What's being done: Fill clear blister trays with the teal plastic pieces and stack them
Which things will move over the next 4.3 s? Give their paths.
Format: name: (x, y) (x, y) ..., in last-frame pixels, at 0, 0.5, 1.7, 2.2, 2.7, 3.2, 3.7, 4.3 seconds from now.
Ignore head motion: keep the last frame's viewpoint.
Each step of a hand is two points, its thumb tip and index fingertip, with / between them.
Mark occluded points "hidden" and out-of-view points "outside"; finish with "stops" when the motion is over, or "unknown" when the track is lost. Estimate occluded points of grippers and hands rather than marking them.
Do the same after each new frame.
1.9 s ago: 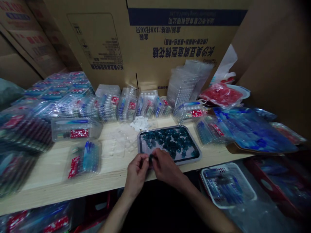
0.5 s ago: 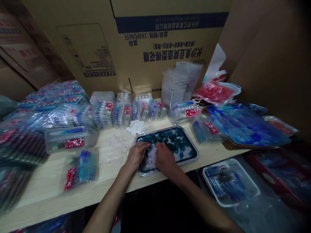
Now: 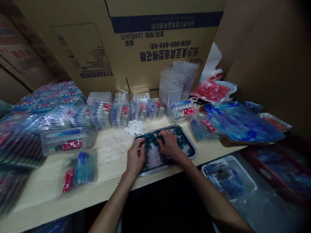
teal plastic piece: hidden hidden hidden hidden hidden (153, 149) (151, 152) (148, 159)
left hand: (145, 145)/(146, 138) (147, 147)/(145, 147) (146, 148)/(146, 146) (147, 152)/(151, 151) (143, 154)/(149, 149) (154, 147)/(152, 144) (151, 151)/(149, 149) (148, 158)/(152, 158)
right hand: (159, 140)/(158, 137) (153, 150)/(150, 146) (157, 149)/(153, 148) (155, 154)/(152, 155) (169, 144)/(168, 143) (155, 148)/(152, 146) (154, 151)/(152, 150) (158, 157)/(153, 157)

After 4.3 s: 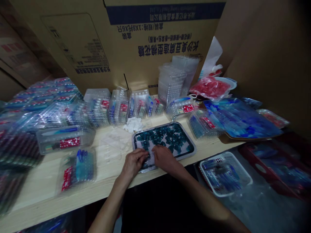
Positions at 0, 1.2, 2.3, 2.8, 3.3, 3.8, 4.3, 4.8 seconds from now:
teal plastic piece: hidden hidden hidden hidden hidden hidden (144, 149) (137, 152)
left hand: (147, 155)/(151, 155) (149, 145)/(149, 142) (147, 149)/(147, 151) (145, 151)/(144, 153) (145, 152)/(144, 155) (143, 151)/(142, 152) (141, 152)/(141, 148) (141, 153)/(142, 149)
right hand: (157, 154)/(152, 154) (153, 147)/(149, 144) (150, 150)/(148, 150) (150, 150)/(147, 152) (148, 152)/(147, 152) (152, 146)/(149, 146) (150, 149)/(146, 147) (166, 142)/(159, 140)

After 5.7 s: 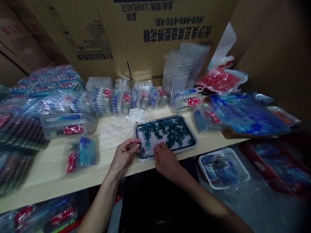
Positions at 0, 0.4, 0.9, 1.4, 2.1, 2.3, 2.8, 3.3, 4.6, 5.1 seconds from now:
clear blister tray: (147, 148) (149, 149) (146, 150) (146, 150) (149, 148) (149, 148) (149, 149) (148, 150) (116, 159) (118, 158)
teal plastic piece: (140, 144) (146, 149) (144, 144) (142, 146) (150, 152) hidden hidden hidden hidden hidden
left hand: (141, 145)/(140, 141) (147, 148)/(151, 147) (144, 146)/(142, 143) (142, 146)/(145, 143) (147, 153)/(153, 150) (146, 157)/(153, 153) (144, 159)/(150, 154) (143, 161)/(151, 154) (117, 171)/(123, 162) (120, 168)/(121, 165)
right hand: (156, 153)/(154, 152) (156, 155)/(153, 153) (153, 152)/(144, 144) (156, 153)/(149, 147) (157, 151)/(152, 149) (156, 152)/(152, 147) (157, 153)/(151, 147) (156, 153)/(150, 148) (168, 143)/(167, 141) (165, 145)/(163, 144)

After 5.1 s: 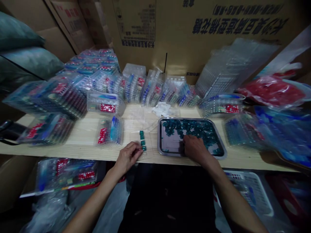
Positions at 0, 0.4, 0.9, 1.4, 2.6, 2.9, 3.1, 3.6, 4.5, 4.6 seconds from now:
teal plastic piece: hidden (183, 142) (174, 132) (179, 144) (140, 133) (137, 146) (137, 147) (141, 146) (143, 154) (143, 154)
left hand: (142, 151)/(143, 149) (143, 151)/(144, 148) (172, 135)/(169, 131) (178, 143)/(174, 143) (140, 135)/(140, 129) (138, 145)/(138, 141) (137, 148)/(136, 141) (140, 147)/(139, 141) (142, 160)/(150, 154) (143, 164)/(148, 155)
right hand: (188, 144)/(185, 142) (187, 142)/(184, 141) (175, 137)/(171, 131) (181, 137)/(178, 137) (181, 145)/(174, 134) (155, 165)/(145, 159) (151, 159)/(141, 148) (151, 152)/(140, 146) (151, 166)/(146, 161) (151, 167)/(145, 163)

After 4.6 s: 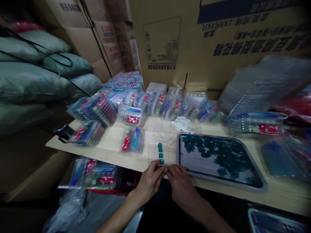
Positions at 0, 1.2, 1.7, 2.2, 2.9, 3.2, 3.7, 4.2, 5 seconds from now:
clear blister tray: (158, 155) (127, 141) (131, 141) (127, 139) (112, 150) (113, 142) stops
blister pack with red and blue parts: (133, 140) (133, 140) (131, 142) (127, 140) (111, 151) (112, 143) stops
clear blister tray: hidden hidden hidden hidden (163, 134) (165, 132) (161, 137) (161, 137) (156, 123)
teal plastic piece: (162, 167) (131, 148) (130, 150) (128, 151) (110, 159) (111, 155) (112, 149) stops
left hand: (161, 178)/(168, 169) (118, 133)/(111, 129) (126, 133)/(123, 131) (121, 138)/(114, 132) (108, 148)/(108, 143) (118, 144)/(117, 139) (146, 138)/(147, 135) (155, 120)/(150, 118) (137, 114)/(134, 109)
right hand: (170, 182)/(164, 177) (136, 144)/(134, 141) (138, 146)/(137, 139) (135, 144)/(133, 138) (171, 138)/(169, 134) (166, 142)/(165, 131) (177, 126)/(173, 124) (172, 144)/(165, 133) (173, 136)/(175, 118)

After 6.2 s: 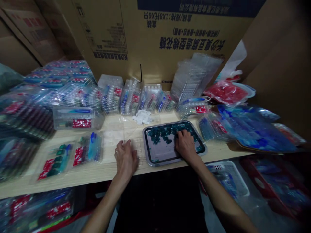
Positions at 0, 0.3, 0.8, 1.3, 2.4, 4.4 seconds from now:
teal plastic piece: hidden hidden (142, 133) (137, 139) (154, 137) hidden
left hand: (134, 150)/(130, 139) (149, 135)/(153, 132) (142, 133)/(142, 128) (135, 140)/(140, 138) (156, 140)/(155, 134) (161, 160)/(165, 155)
right hand: (177, 139)/(177, 136) (163, 142)/(159, 136) (159, 144)/(155, 138) (157, 145)/(155, 141) (158, 142)/(155, 137) (299, 176)/(298, 173)

